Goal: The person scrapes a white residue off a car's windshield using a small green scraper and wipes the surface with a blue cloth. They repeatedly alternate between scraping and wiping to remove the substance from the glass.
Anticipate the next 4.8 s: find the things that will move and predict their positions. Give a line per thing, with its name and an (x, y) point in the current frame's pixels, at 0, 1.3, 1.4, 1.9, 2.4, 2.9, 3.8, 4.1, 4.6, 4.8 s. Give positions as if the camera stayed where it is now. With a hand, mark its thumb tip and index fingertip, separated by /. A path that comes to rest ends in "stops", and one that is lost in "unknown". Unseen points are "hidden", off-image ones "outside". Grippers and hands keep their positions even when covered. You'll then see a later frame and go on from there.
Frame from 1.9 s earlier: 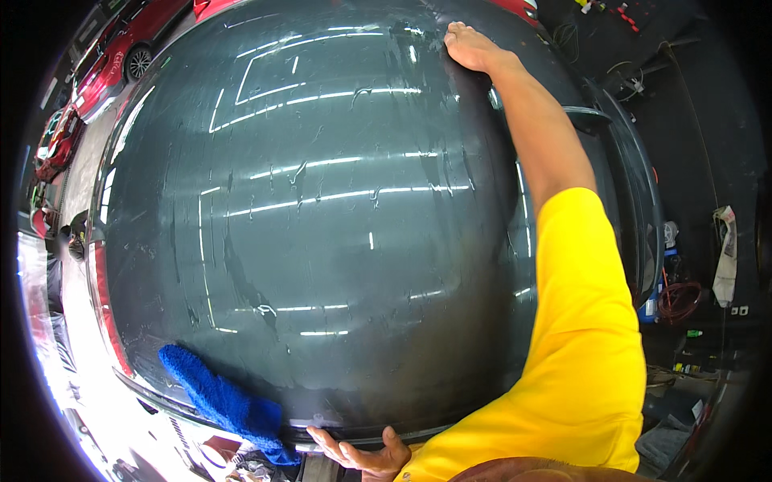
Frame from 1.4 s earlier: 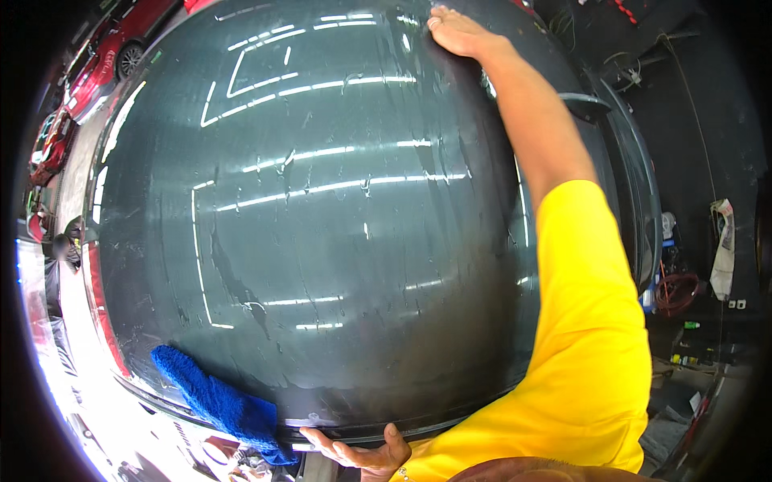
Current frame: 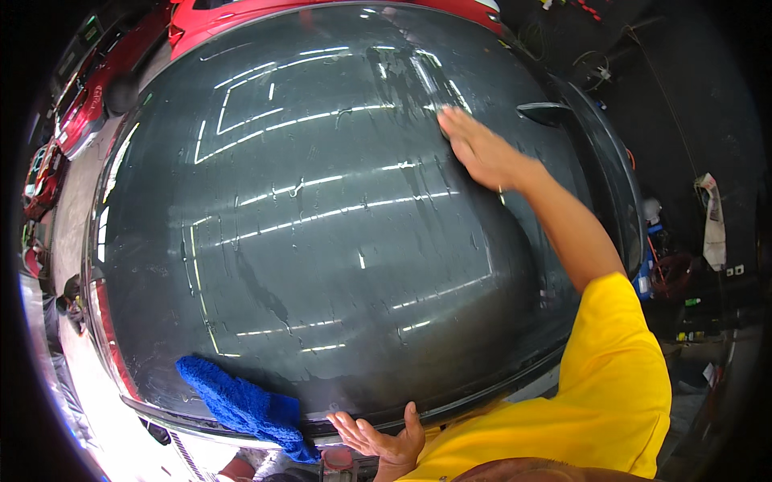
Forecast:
left hand: (410, 408)/(356, 419) (405, 411)/(338, 422) (402, 411)/(335, 424) (402, 414)/(333, 423) (401, 415)/(331, 422) (402, 416)/(336, 422) (402, 413)/(341, 416) (408, 412)/(355, 415) (419, 414)/(370, 414) (413, 415)/(370, 416)
right hand: (457, 143)/(444, 117) (478, 122)/(468, 101) (471, 102)/(463, 84) (477, 110)/(467, 94) (479, 114)/(469, 101) (476, 175)/(467, 144) (486, 86)/(492, 78) (448, 192)/(435, 155) (422, 154)/(407, 122) (394, 86)/(390, 66)

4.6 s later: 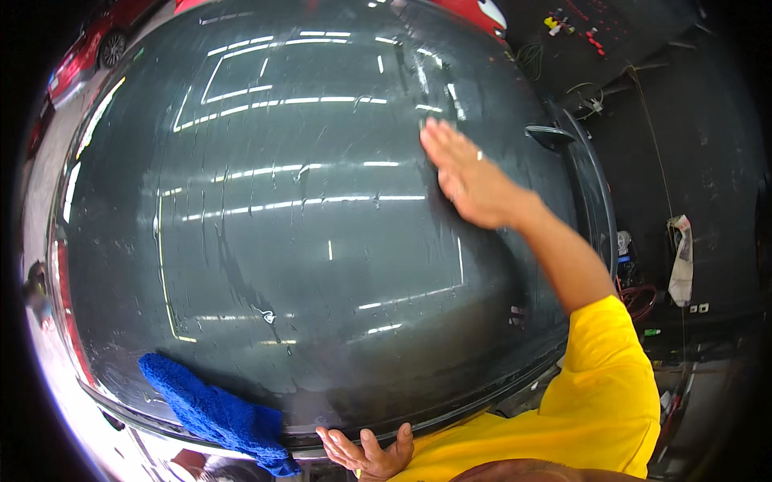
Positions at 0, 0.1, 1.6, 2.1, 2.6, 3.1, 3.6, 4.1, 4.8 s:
left hand: (408, 425)/(362, 426) (402, 427)/(363, 429) (413, 419)/(375, 422) (400, 416)/(357, 422) (394, 420)/(351, 428) (397, 423)/(354, 431) (399, 431)/(349, 434) (397, 425)/(346, 423) (390, 425)/(333, 415)
right hand: (438, 154)/(426, 118) (417, 78)/(413, 58) (427, 135)/(413, 105) (414, 71)/(410, 55) (426, 58)/(426, 50) (439, 67)/(438, 54) (458, 107)/(453, 85) (475, 149)/(466, 122) (489, 118)/(484, 100)

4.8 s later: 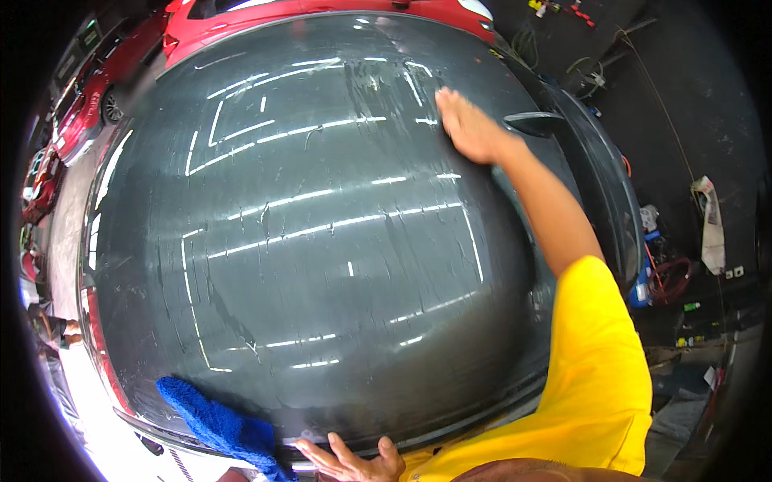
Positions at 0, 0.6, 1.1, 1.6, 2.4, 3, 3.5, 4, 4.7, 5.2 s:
blue microfiber cloth: (223, 428) (223, 428) (223, 428) (223, 428) (223, 428) (223, 428) (220, 423) (325, 312) (357, 312) (171, 203)
small green scraper sheet: hidden hidden hidden (494, 171) (523, 286) (400, 465) outside outside (239, 453) (242, 466)
left hand: (388, 439)/(328, 433) (386, 437)/(329, 432) (375, 432)/(323, 428) (380, 426)/(325, 426) (372, 413)/(323, 415) (410, 481)/(414, 468) outside outside (265, 451)/(284, 439) (261, 451)/(282, 449)
right hand: (443, 113)/(438, 97) (458, 142)/(449, 120) (505, 262)/(494, 224) (490, 194)/(482, 165) (509, 317)/(508, 281) (434, 452)/(384, 448) outside (332, 377)/(330, 345) (360, 396)/(349, 371) (160, 224)/(155, 202)

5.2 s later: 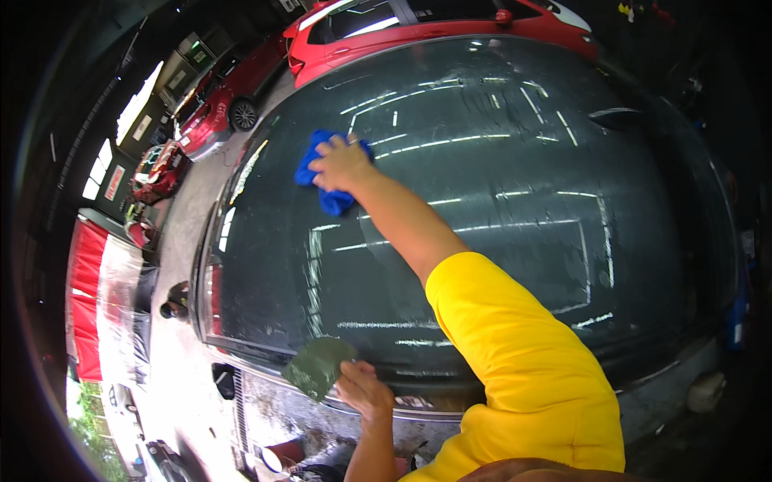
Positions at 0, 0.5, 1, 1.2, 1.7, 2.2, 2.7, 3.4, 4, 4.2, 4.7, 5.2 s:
blue microfiber cloth: (330, 169) (566, 89) (368, 189) (359, 231) (585, 101) (452, 147) (500, 172) (629, 151) (499, 269) (646, 264) (612, 299) (393, 288)
small green scraper sheet: (318, 368) (330, 373) (321, 356) (316, 354) (316, 368) (320, 346) (313, 342) (313, 348) (308, 337) (315, 333) (327, 333) (320, 354)
left hand: (345, 357)/(362, 368) (355, 367)/(369, 379) (344, 354)/(358, 365) (339, 353)/(352, 363) (336, 366)/(354, 380) (340, 346)/(355, 359) (334, 341)/(347, 352) (333, 346)/(345, 357) (334, 332)/(344, 345) (341, 332)/(348, 340) (359, 336)/(362, 338) (342, 362)/(364, 364)
right hand: (323, 176)/(320, 161) (545, 79)/(560, 70) (378, 219)/(360, 199) (377, 238)/(360, 224) (579, 88)/(592, 82) (440, 167)/(437, 143) (508, 191)/(504, 167) (620, 153)/(623, 135) (508, 307)/(502, 282) (643, 271)/(650, 247) (589, 310)/(609, 279) (373, 333)/(369, 294)

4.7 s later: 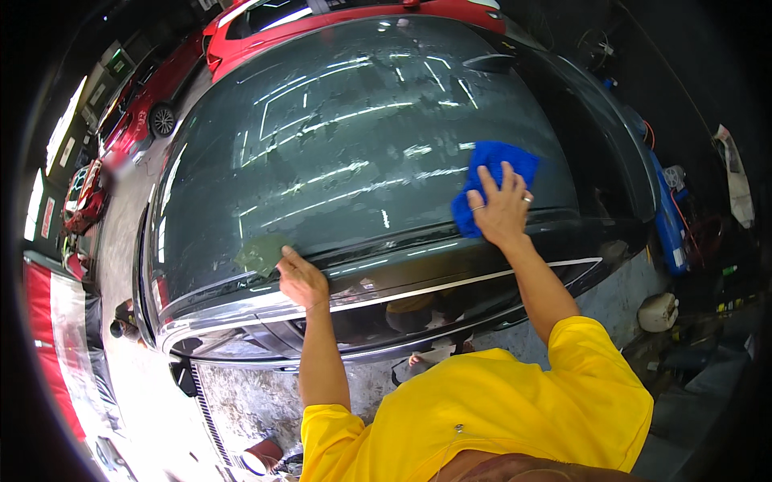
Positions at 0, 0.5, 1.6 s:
blue microfiber cloth: (492, 183) (308, 203) (257, 254)
small green scraper sheet: (262, 252) (258, 269) (374, 447)
left hand: (287, 245)/(291, 255) (277, 269)/(296, 272) (389, 433)/(388, 435)
right hand: (474, 196)/(485, 168) (299, 244)/(291, 210) (282, 263)/(274, 239)

